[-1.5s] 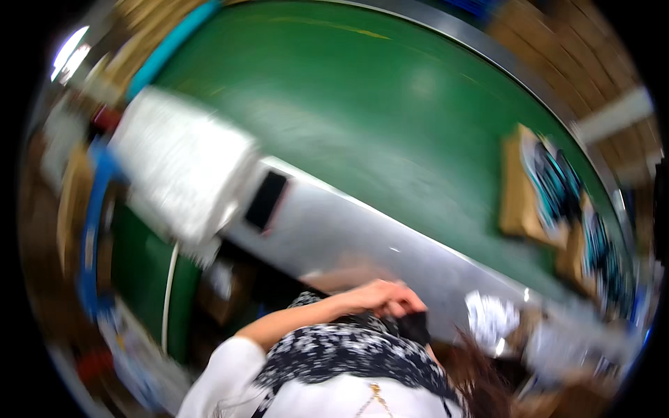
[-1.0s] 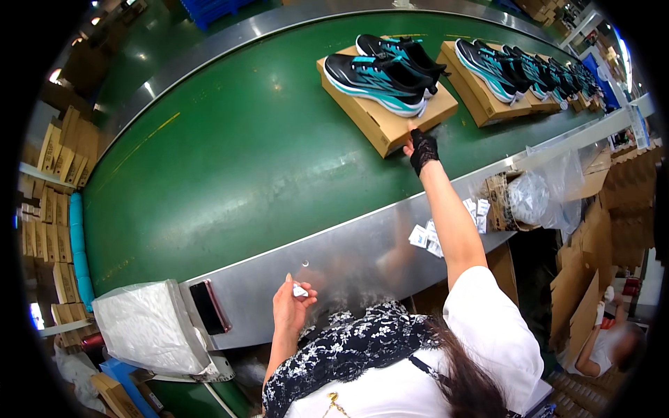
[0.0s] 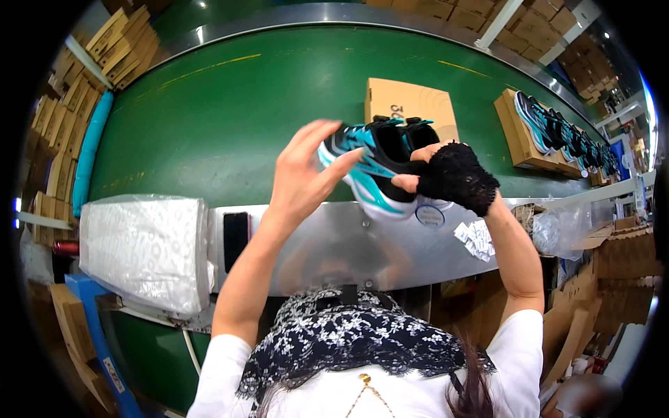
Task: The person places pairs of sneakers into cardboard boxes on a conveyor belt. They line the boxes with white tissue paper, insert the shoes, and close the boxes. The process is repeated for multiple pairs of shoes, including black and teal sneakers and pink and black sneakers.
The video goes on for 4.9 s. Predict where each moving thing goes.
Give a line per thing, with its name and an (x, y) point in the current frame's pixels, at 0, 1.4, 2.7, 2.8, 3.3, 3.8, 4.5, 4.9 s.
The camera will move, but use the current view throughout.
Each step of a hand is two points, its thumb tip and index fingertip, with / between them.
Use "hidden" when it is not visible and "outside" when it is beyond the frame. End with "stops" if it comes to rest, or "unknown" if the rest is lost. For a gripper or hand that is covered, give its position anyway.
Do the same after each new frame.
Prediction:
brown cardboard shoe box: (410, 115) (365, 148) (381, 141) stops
black and teal sneaker: (371, 167) (314, 266) (314, 266) (314, 266) (314, 266) (314, 266) (308, 262) (355, 130)
black and teal sneaker: (418, 141) (325, 226) stops
white patterned tissue paper sheet: hidden hidden (156, 255) (159, 250) (291, 147) (398, 140) (388, 138) (375, 127)
left hand: (350, 153)/(336, 126) (350, 161)/(338, 148) (162, 257)/(158, 260) (132, 254)/(136, 260) (333, 132)/(327, 125) (288, 182)/(271, 154) (277, 151)/(275, 151) (257, 134)/(258, 128)
right hand: (401, 183)/(419, 174) (469, 182)/(471, 176) (418, 232)/(426, 222) (424, 229)/(432, 218) (347, 191)/(351, 161) (516, 183)/(514, 185) (343, 280)/(353, 274) (358, 151)/(360, 147)

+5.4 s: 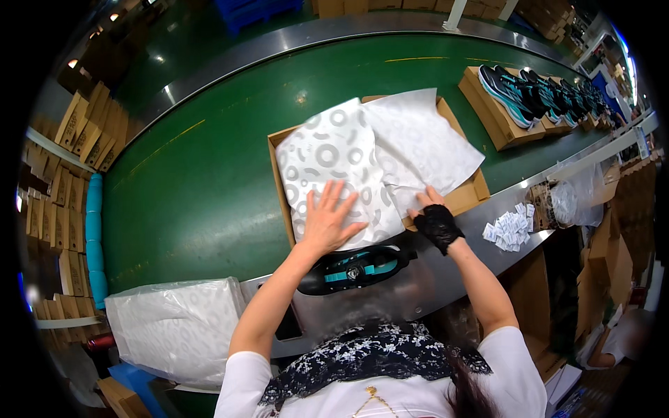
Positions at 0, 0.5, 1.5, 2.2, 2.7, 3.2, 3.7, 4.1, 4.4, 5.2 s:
brown cardboard shoe box: (345, 183) (345, 183) (341, 182) (315, 175) (208, 265) hidden hidden hidden hidden hidden
brown cardboard shoe box: (500, 113) (500, 113) (500, 113) (500, 113) (500, 113) (500, 113) (500, 113) (500, 113) (487, 106) (438, 147)
black and teal sneaker: (353, 270) (353, 257) (347, 174) hidden hidden hidden hidden hidden hidden hidden
black and teal sneaker: (507, 97) (507, 97) (507, 97) (507, 97) (507, 97) (507, 97) (507, 97) (507, 97) (507, 97) (436, 136)
black and teal sneaker: (525, 92) (525, 92) (525, 92) (525, 92) (525, 92) (525, 92) (525, 92) (525, 92) (525, 92) (468, 122)
small white desiccant packet: hidden hidden hidden hidden hidden hidden (443, 248) (377, 289) (379, 294) (335, 295)
left hand: (356, 223)/(346, 192) (354, 263)/(337, 224) (345, 190)/(346, 196) (268, 199)/(285, 198) (182, 335)/(188, 314) (199, 360)/(207, 353) (378, 265)/(384, 263) (377, 269)/(380, 282) (373, 282)/(375, 281) (342, 291)/(339, 294)
right hand: (409, 214)/(417, 197) (382, 279)/(385, 268) (418, 221)/(412, 221) (388, 202)/(361, 181) (392, 252)/(386, 228) (435, 245)/(437, 235) (442, 253)/(443, 248) (407, 267)/(407, 260) (467, 154)/(473, 154) (453, 172)/(456, 151)

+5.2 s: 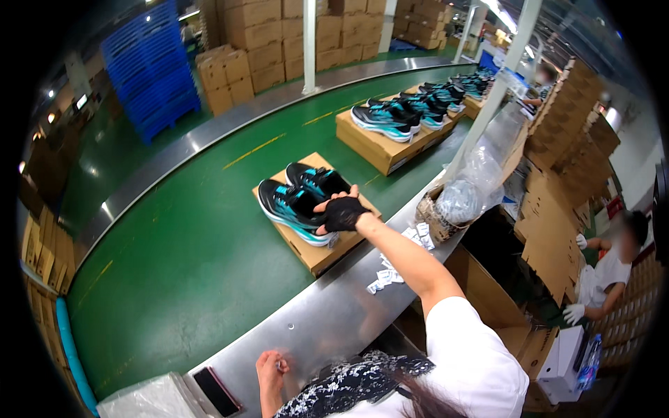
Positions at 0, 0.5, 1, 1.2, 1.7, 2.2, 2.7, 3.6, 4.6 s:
brown cardboard shoe box: (317, 217) (317, 217) (317, 217) (317, 217) (296, 223) (252, 252) (185, 298) stops
black and teal sneaker: (295, 212) (257, 327) (262, 353) (273, 363) (277, 368) stops
black and teal sneaker: (321, 188) (275, 308) (251, 327) (269, 330) (282, 329) stops
white patterned tissue paper sheet: hidden hidden hidden hidden hidden hidden hidden (152, 413) (240, 258)
small white desiccant packet: (279, 364) hidden hidden hidden hidden hidden hidden (225, 322) hidden
left hand: (285, 359)/(284, 362) (206, 321)/(203, 310) (226, 310)/(234, 315) (244, 308)/(240, 310) (251, 300)/(254, 304) (188, 296)/(186, 293) (185, 348)/(181, 346) outside (177, 325)/(169, 330)
right hand: (321, 234)/(321, 215) (287, 333)/(288, 303) (293, 358)/(295, 340) (298, 364)/(296, 354) (299, 288)/(282, 257) (343, 224)/(339, 211) (335, 313)/(339, 297) (328, 295)/(328, 278) (389, 180)/(400, 183)

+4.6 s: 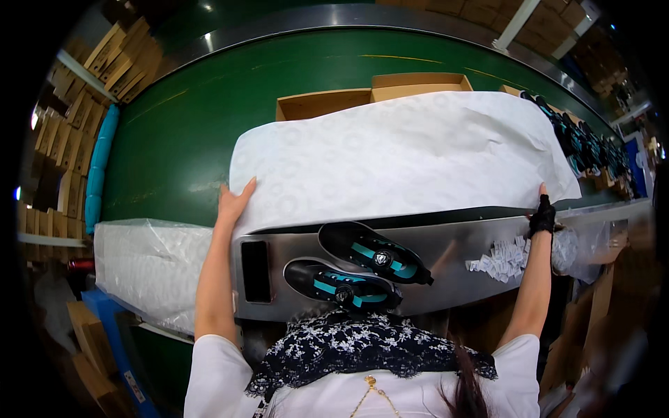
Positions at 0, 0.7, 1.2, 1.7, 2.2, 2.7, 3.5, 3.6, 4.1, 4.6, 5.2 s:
brown cardboard shoe box: (340, 110) (340, 110) (340, 110) (340, 110) (340, 110) (340, 110) (337, 161) (327, 154) (317, 156) (356, 236) (356, 225)
black and teal sneaker: (343, 285) (317, 214) (397, 135) hidden hidden hidden hidden hidden hidden hidden hidden
black and teal sneaker: (374, 253) (374, 253) (374, 253) (374, 253) (393, 248) (328, 219) (353, 159) hidden hidden hidden hidden
white patterned tissue paper sheet: (397, 157) (397, 133) (353, 151) (341, 148) (347, 151) (321, 161) (321, 161) hidden hidden hidden hidden
left hand: (254, 179)/(237, 178) (251, 164)/(247, 163) (228, 156)/(226, 160) (306, 157)/(310, 147) (330, 200)/(321, 167) (314, 255)/(297, 210) (295, 173)/(303, 168) (267, 176)/(278, 174) (260, 150)/(286, 152) (316, 158)/(311, 160) (328, 205)/(321, 193)
right hand: (546, 188)/(547, 196) (377, 267)/(388, 260) (399, 164)/(405, 176) (363, 193)/(370, 171) (416, 275)/(427, 267) (357, 263)/(360, 257) (404, 210)/(404, 201) (395, 215)/(389, 191) (395, 191)/(367, 160) (440, 277)/(433, 273) (437, 253)/(441, 247)

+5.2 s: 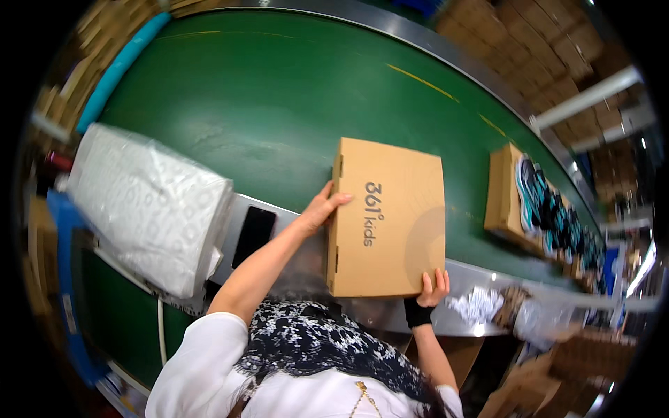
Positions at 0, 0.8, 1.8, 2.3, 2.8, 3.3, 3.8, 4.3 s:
brown cardboard shoe box: (387, 217) (109, 311) hidden hidden hidden hidden hidden hidden
brown cardboard shoe box: (509, 199) (509, 199) (509, 199) (509, 199) (509, 199) (504, 195) (473, 205) (473, 205)
black and teal sneaker: (527, 193) (527, 193) (527, 193) (527, 193) (527, 193) (514, 188) (464, 199) (432, 217)
black and teal sneaker: (541, 196) (541, 196) (541, 196) (541, 196) (541, 196) (532, 196) (498, 207) (479, 220)
left hand: (348, 194)/(338, 182) (137, 270)/(149, 257) outside outside (528, 390)/(543, 365) (540, 350)/(548, 335) (378, 236)/(401, 250) (404, 234)/(403, 207)
right hand: (419, 278)/(426, 273) (394, 257)/(397, 246) (384, 283)/(389, 272) (381, 286)/(385, 276) (399, 281)/(403, 272) (493, 216)/(484, 221) (458, 249)/(470, 235) (453, 237)/(474, 233)

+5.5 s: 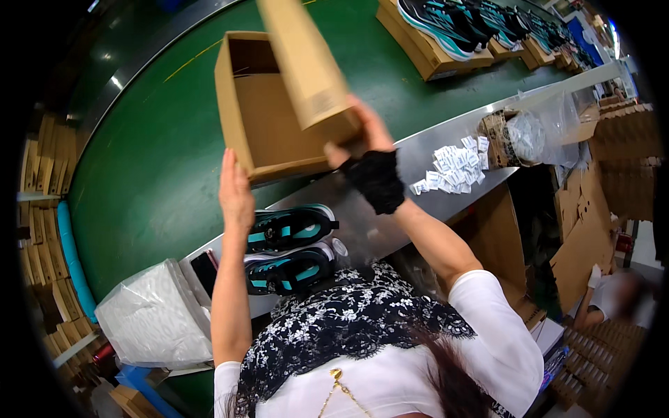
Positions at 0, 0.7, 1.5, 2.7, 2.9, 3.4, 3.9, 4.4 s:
brown cardboard shoe box: (287, 104) (272, 133) stops
black and teal sneaker: (291, 271) (291, 271) (291, 271) (291, 271) (282, 275) (221, 131) hidden hidden
white patterned tissue paper sheet: hidden hidden (149, 332) (296, 140) (288, 136) (259, 129) (245, 134) (243, 140)
small white desiccant packet: (418, 188) (416, 188) (228, 145) hidden hidden hidden hidden hidden
left hand: (239, 168)/(233, 153) (189, 242)/(191, 237) (135, 338)/(141, 340) (193, 224)/(201, 228) (174, 201)/(175, 199) (126, 175)/(129, 170) (233, 184)/(226, 165) (255, 240)/(237, 200)
right hand: (333, 149)/(351, 105) (403, 183)/(408, 181) (372, 183)/(373, 166) (439, 145)/(448, 139) (320, 275)/(315, 261) (227, 168)/(244, 170) (303, 169)/(312, 150) (301, 241)/(303, 231)

